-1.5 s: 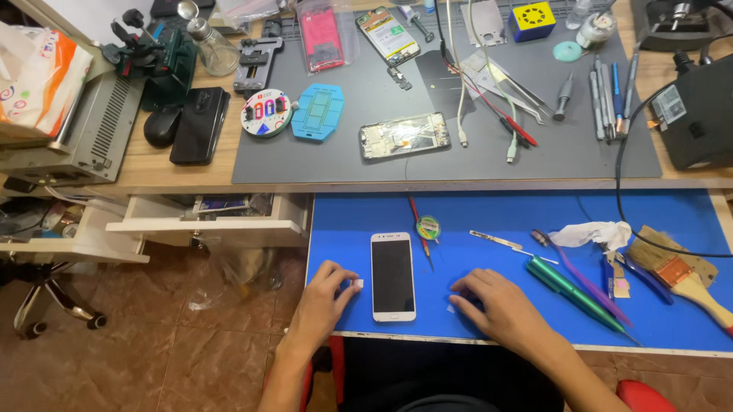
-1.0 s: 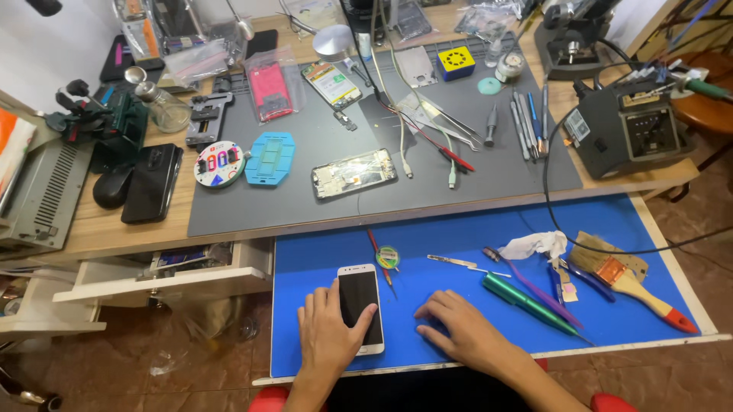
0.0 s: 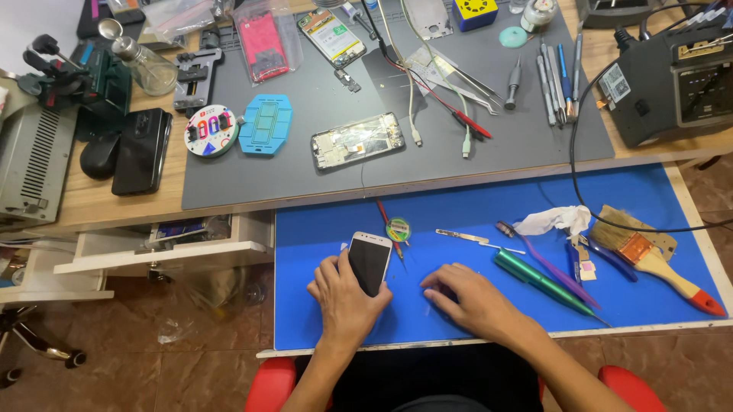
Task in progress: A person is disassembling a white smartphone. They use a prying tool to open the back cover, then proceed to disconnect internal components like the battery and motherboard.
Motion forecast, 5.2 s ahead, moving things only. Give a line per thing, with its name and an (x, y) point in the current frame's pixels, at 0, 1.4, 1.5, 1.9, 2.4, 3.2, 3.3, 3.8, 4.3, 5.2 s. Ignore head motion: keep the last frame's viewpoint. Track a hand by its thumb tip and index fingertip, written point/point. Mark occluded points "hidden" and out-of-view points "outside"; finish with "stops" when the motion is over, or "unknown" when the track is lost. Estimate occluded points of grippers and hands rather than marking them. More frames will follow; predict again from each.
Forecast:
thin metal prying tool: (462, 236) (456, 235) (457, 237) (451, 241) (441, 277) (417, 283) (418, 283) (425, 282) stops
left hand: (384, 284)/(344, 249) (365, 254)/(331, 234) (365, 254)/(331, 239) (365, 255)/(334, 249) (360, 254)/(342, 252) (358, 253)/(341, 256) (356, 253)/(340, 255) (360, 256)/(342, 259) (357, 254)/(338, 255) (355, 254)/(337, 255)
right hand: (426, 296)/(424, 291) (471, 242)/(472, 230) (470, 241)/(472, 236) (446, 263)/(437, 237) (422, 285)/(422, 279) (415, 293)/(414, 286) (412, 296)/(408, 288) (411, 290)/(406, 281) (416, 286)/(405, 274) (420, 287)/(409, 282)

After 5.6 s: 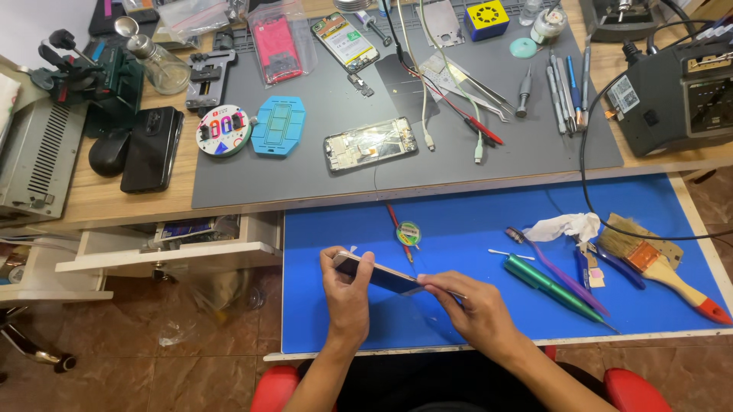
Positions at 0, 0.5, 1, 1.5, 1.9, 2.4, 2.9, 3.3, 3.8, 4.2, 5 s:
left hand: (368, 254)/(350, 258) (362, 255)/(344, 258) (362, 255)/(345, 259) (362, 257)/(345, 261) (360, 254)/(345, 258) (360, 253)/(344, 258) (368, 254)/(351, 256) (369, 251)/(355, 236) (397, 282)/(347, 234) (391, 282)/(348, 243) (384, 282)/(351, 258)
right hand: (431, 292)/(419, 277) (423, 300)/(413, 284) (426, 287)/(417, 276) (427, 285)/(417, 273) (422, 294)/(413, 283) (423, 287)/(412, 277) (428, 302)/(417, 290) (429, 300)/(417, 282) (423, 310)/(414, 295) (428, 308)/(417, 294) (429, 302)/(416, 286)

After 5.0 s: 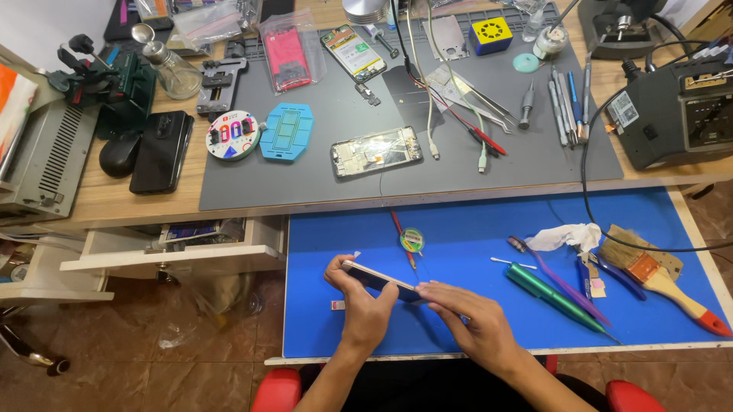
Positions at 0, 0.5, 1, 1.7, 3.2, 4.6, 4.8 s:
white smartphone: (381, 282) (385, 281) (380, 280) (384, 281) (416, 286) (398, 276) (396, 278)
left hand: (388, 289)/(356, 264) (388, 283)/(367, 260) (389, 281)/(362, 265) (372, 262)/(367, 259) (432, 300)/(417, 267) (380, 262)/(363, 250) (382, 262)/(369, 252)
right hand: (433, 308)/(421, 293) (432, 308)/(421, 294) (428, 317)/(410, 296) (426, 305)/(414, 290) (444, 287)/(429, 277) (444, 306)/(434, 294) (440, 305)/(428, 292)

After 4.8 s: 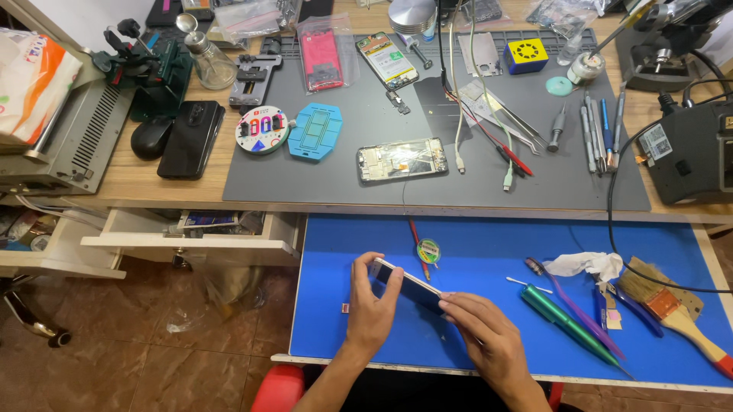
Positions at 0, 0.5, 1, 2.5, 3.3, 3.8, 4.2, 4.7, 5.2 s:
white smartphone: (409, 287) (414, 291) (424, 289) (417, 285) (417, 284) (408, 276) (394, 265) (386, 260) (392, 263)
phone back cover: hidden hidden hidden hidden (432, 285) (435, 277) (449, 270) (403, 321) (372, 301)
left hand: (396, 270)/(384, 258) (417, 284)/(382, 254) (426, 289)/(396, 246) (424, 308)/(415, 257) (423, 309)/(417, 257) (405, 298)/(409, 250) (391, 287)/(395, 245) (384, 287)/(390, 240) (388, 290)/(394, 247)
right hand: (452, 319)/(441, 305) (499, 285)/(505, 265) (465, 317)/(446, 304) (420, 333)/(422, 285) (428, 328)/(427, 284) (449, 317)/(438, 278) (468, 312)/(454, 277) (426, 312)/(409, 289) (405, 314)/(396, 296)

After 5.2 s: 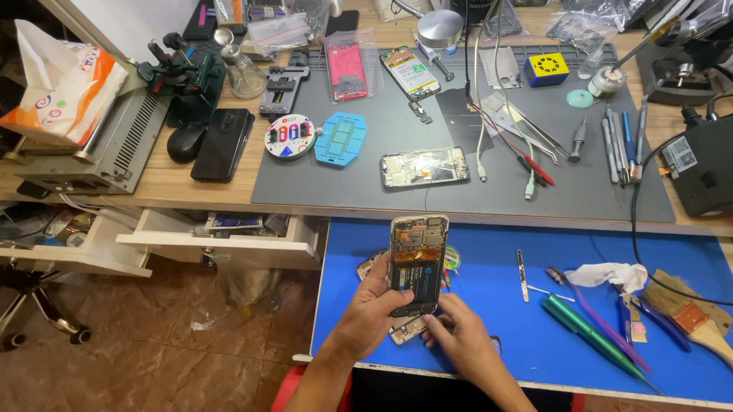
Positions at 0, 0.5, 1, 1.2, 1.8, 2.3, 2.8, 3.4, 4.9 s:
white smartphone: (417, 265) (424, 268) (452, 278) (459, 286) (469, 294) (489, 308) (488, 305) (491, 321) (476, 320)
phone back cover: (393, 304) (401, 278) stops
left hand: (413, 291)/(419, 250) (423, 293)/(430, 248) (444, 294)/(451, 254) (452, 301)/(457, 263) (460, 301)/(473, 273) (484, 321)/(494, 286) (483, 325)/(494, 289) (483, 324)/(497, 297) (463, 301)/(476, 296)
right hand: (425, 318)/(417, 300) (471, 295)/(468, 309) (499, 310)/(484, 300) (485, 318)/(474, 318) (533, 298)/(517, 307) (560, 312)/(530, 350) (556, 311)/(527, 348) (511, 314)/(507, 292) (498, 337)/(476, 315)

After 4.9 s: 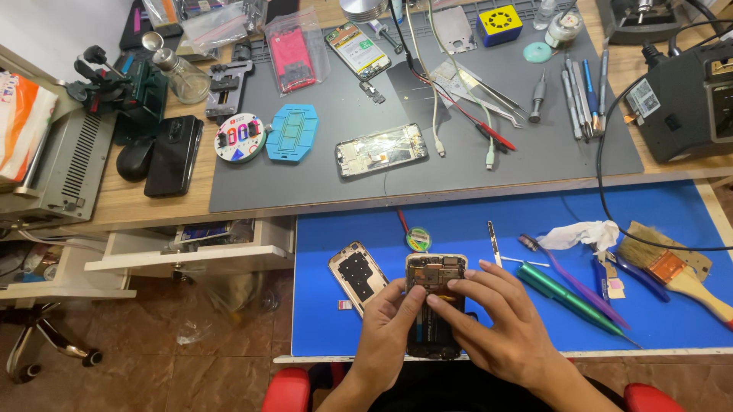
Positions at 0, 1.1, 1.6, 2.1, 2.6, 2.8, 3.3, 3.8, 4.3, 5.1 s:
white smartphone: (435, 306) (403, 280) (399, 269) (393, 261) (397, 262) (401, 263) (414, 267) (408, 263) stops
left hand: (421, 288)/(436, 279) (384, 273)/(399, 252) (378, 266)/(391, 241) (376, 271)/(383, 240) (379, 274)/(385, 236) (385, 275)/(390, 237) (401, 280)/(393, 251) (403, 280)/(403, 251) (402, 279)/(406, 248) (394, 278)/(388, 249)

